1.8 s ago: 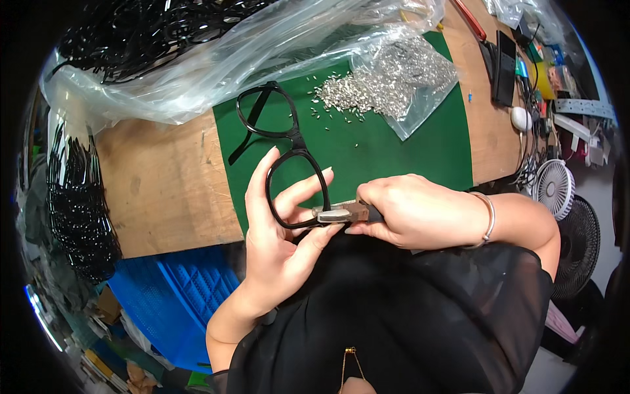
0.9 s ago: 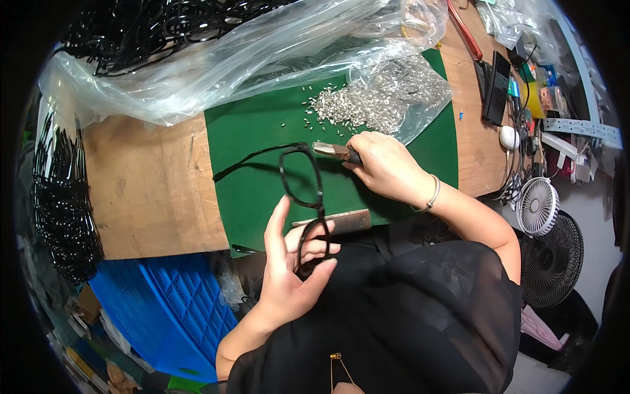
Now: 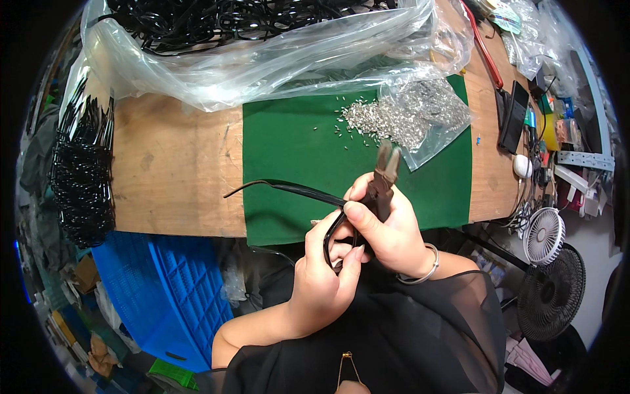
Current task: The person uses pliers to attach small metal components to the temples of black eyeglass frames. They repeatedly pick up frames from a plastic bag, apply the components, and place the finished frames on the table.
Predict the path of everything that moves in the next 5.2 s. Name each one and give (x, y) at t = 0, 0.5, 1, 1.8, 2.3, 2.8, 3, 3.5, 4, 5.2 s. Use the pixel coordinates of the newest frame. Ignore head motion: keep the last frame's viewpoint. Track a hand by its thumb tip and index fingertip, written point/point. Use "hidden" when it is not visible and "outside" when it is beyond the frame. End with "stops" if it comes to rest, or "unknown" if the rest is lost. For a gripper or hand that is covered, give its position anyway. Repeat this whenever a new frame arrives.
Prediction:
metal pliers with dark handles: (382, 182) (368, 235) (355, 237) (351, 184) (353, 191) (350, 189) (359, 201) (333, 177) (348, 149) (385, 182)
black eyeglass frame: (337, 217) (322, 242) (322, 257) (200, 199) stops
black eyeglass frame: hidden hidden hidden hidden hidden hidden (367, 2) (281, 96) (287, 161) (333, 146)
left hand: (359, 251)/(339, 212) (331, 283)/(326, 240) (325, 272)/(334, 249) (246, 92)/(239, 76) (370, 17)/(375, 8) (372, 36)/(369, 31) (374, 43)/(360, 34) (220, 115)/(242, 120) (317, 230)/(253, 168) (364, 229)/(308, 151)
right hand: (347, 204)/(350, 203) (358, 249)/(356, 229) (352, 234)/(358, 226) (349, 203)/(354, 188) (353, 201)/(356, 189) (353, 198)/(352, 185) (358, 205)/(355, 194) (358, 182)/(349, 157) (358, 160)/(360, 151) (360, 224)/(360, 213)

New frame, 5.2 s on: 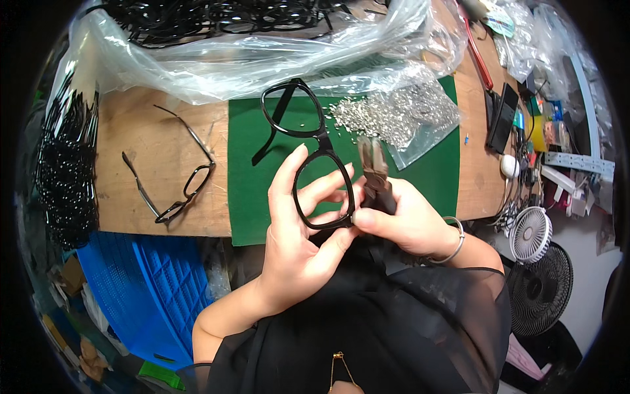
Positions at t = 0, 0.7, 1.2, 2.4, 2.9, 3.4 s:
metal pliers with dark handles: (376, 180) (352, 223) (327, 172) (334, 150) (376, 172) (374, 218)
black eyeglass frame: (324, 143) (336, 147) (287, 133) (332, 212) (338, 204) (317, 231)
left hand: (354, 228)/(298, 148) (334, 230)/(294, 147) (306, 203)/(262, 136) (332, 257)/(328, 218) (351, 238)/(330, 200) (326, 277)/(321, 230)
right hand: (352, 223)/(350, 212) (353, 245)/(372, 230) (342, 182)/(324, 156) (345, 162)/(350, 154) (342, 190)/(345, 183) (353, 239)/(355, 216)

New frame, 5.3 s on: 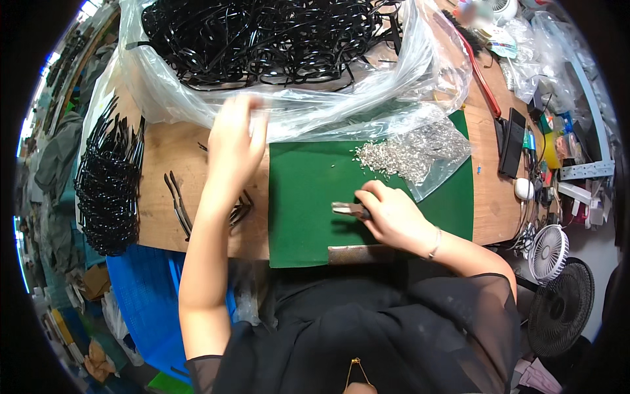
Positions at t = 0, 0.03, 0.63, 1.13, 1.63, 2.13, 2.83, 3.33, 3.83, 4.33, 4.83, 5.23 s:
metal pliers with dark handles: (355, 210) (351, 209) (366, 213) (364, 228) (363, 188) (409, 224) (402, 222) (372, 256) (378, 221) (358, 208) (406, 215) (396, 200)
black eyeglass frame: hidden hidden (302, 81) (345, 119) (333, 192) (350, 183) (339, 192) (376, 195) (361, 187) (324, 196) (371, 221) (368, 226)
left hand: (267, 149)/(260, 127) (269, 118)/(264, 102) (307, 97)/(301, 96) (275, 70)/(303, 75) (336, 255)/(304, 211) (373, 248)/(327, 190) (366, 256)/(318, 192) (360, 261)/(321, 196) (356, 247)/(326, 188) (328, 266)/(276, 196) (374, 261)/(360, 225) (370, 268)/(363, 228)
right hand: (371, 221)/(370, 204) (368, 220)/(365, 200) (375, 222)/(370, 201) (383, 230)/(377, 201) (370, 198)/(378, 193) (377, 241)/(382, 235) (380, 253)/(378, 246) (376, 272)/(387, 261) (377, 237)/(383, 227) (372, 214)/(374, 206) (375, 226)/(380, 223) (373, 221)/(371, 219)

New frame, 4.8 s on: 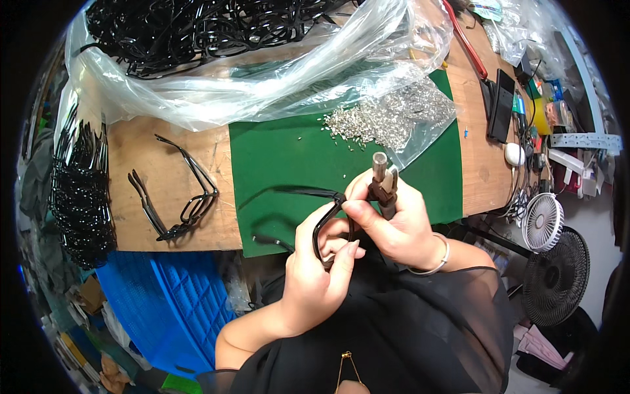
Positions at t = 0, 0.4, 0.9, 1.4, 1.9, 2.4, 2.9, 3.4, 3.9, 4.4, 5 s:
metal pliers with dark handles: (384, 191) (370, 174) (373, 175) (372, 178) (372, 226) (355, 234) (352, 215) (356, 190) (339, 195) (349, 169) (390, 205)
black eyeglass frame: (332, 212) (334, 216) (335, 219) (339, 221) (329, 230) (319, 252) (235, 223) (213, 226) (193, 229) stops
black eyeglass frame: hidden hidden hidden hidden hidden hidden hidden hidden (262, 50) (271, 168) (305, 162)
left hand: (352, 245)/(331, 206) (348, 252)/(335, 209) (351, 258)/(340, 214) (354, 259)/(342, 218) (338, 272)/(334, 227) (321, 263)/(332, 241) (250, 238)/(249, 220) (208, 157)/(201, 134) (216, 35)/(226, 41) (299, 235)/(233, 177) (352, 229)/(289, 170)
right hand: (347, 207)/(354, 203) (344, 202)/(343, 198) (349, 206)/(344, 196) (346, 208)/(341, 197) (364, 242)/(359, 221) (352, 239)/(362, 222) (349, 230)/(347, 212) (353, 207)/(357, 193) (359, 199)/(345, 170) (354, 179)/(355, 169) (355, 218)/(363, 212)

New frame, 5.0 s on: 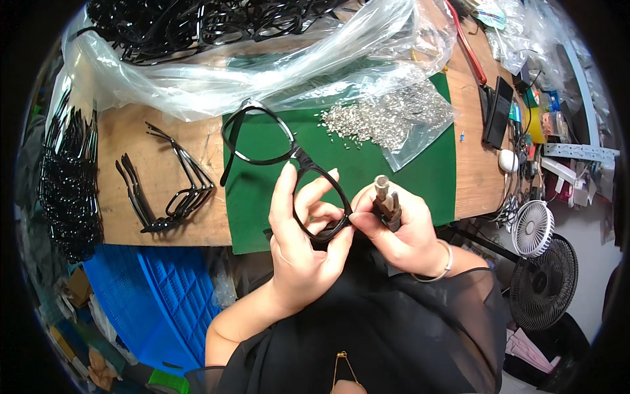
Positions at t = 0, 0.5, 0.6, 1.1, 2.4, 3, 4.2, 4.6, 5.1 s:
metal pliers with dark handles: (387, 206) (367, 190) (367, 193) (349, 234) (345, 134) (351, 192) (342, 249) (336, 245) (339, 214)
black eyeglass frame: (302, 158) (315, 158) (308, 157) (303, 161) (312, 230) (321, 216) (309, 259) (301, 268) (197, 200)
left hand: (347, 229)/(287, 165) (349, 232)/(292, 162) (346, 233)/(288, 162) (334, 244)/(279, 160) (322, 278)/(305, 221) (335, 245)/(320, 213) (321, 296)/(319, 259) (313, 279)/(316, 263) (216, 220)/(217, 201)
right hand: (351, 218)/(359, 212) (342, 221)/(341, 214) (339, 224)/(336, 213) (353, 256)/(356, 240) (348, 147)/(358, 144) (333, 207)/(338, 199) (348, 262)/(338, 242) (334, 247)/(339, 232) (336, 229)/(341, 214)

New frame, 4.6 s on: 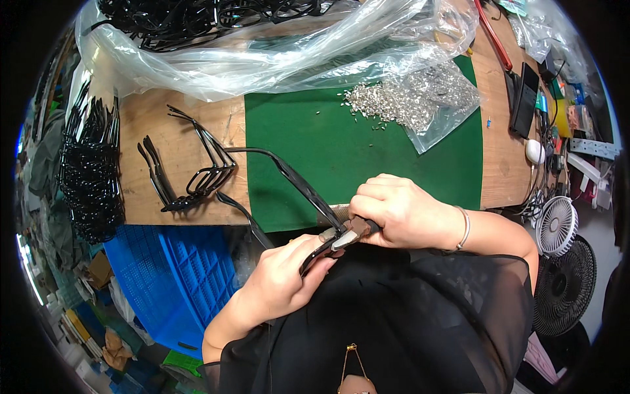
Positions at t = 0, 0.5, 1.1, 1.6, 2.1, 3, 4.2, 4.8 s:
metal pliers with dark handles: (356, 228) (361, 196) (358, 161) (377, 171) (363, 151) (394, 180) (395, 190) (370, 212)
black eyeglass frame: (318, 249) (217, 178) (207, 204) stops
black eyeglass frame: hidden hidden hidden (289, 67) (294, 157) (329, 132) (314, 131) (324, 136)
left hand: (330, 261)/(334, 244) (234, 199)/(236, 180) (237, 26)/(234, 15) (199, 88)/(224, 77) (336, 245)/(249, 157) (365, 210)/(303, 143) (353, 215)/(286, 142) (348, 218)/(292, 140)
right hand: (354, 230)/(360, 214) (358, 212)/(363, 196) (368, 173)/(368, 143) (381, 180)/(381, 155) (374, 162)/(379, 153) (362, 205)/(362, 193) (371, 216)/(366, 196) (371, 234)/(377, 220)

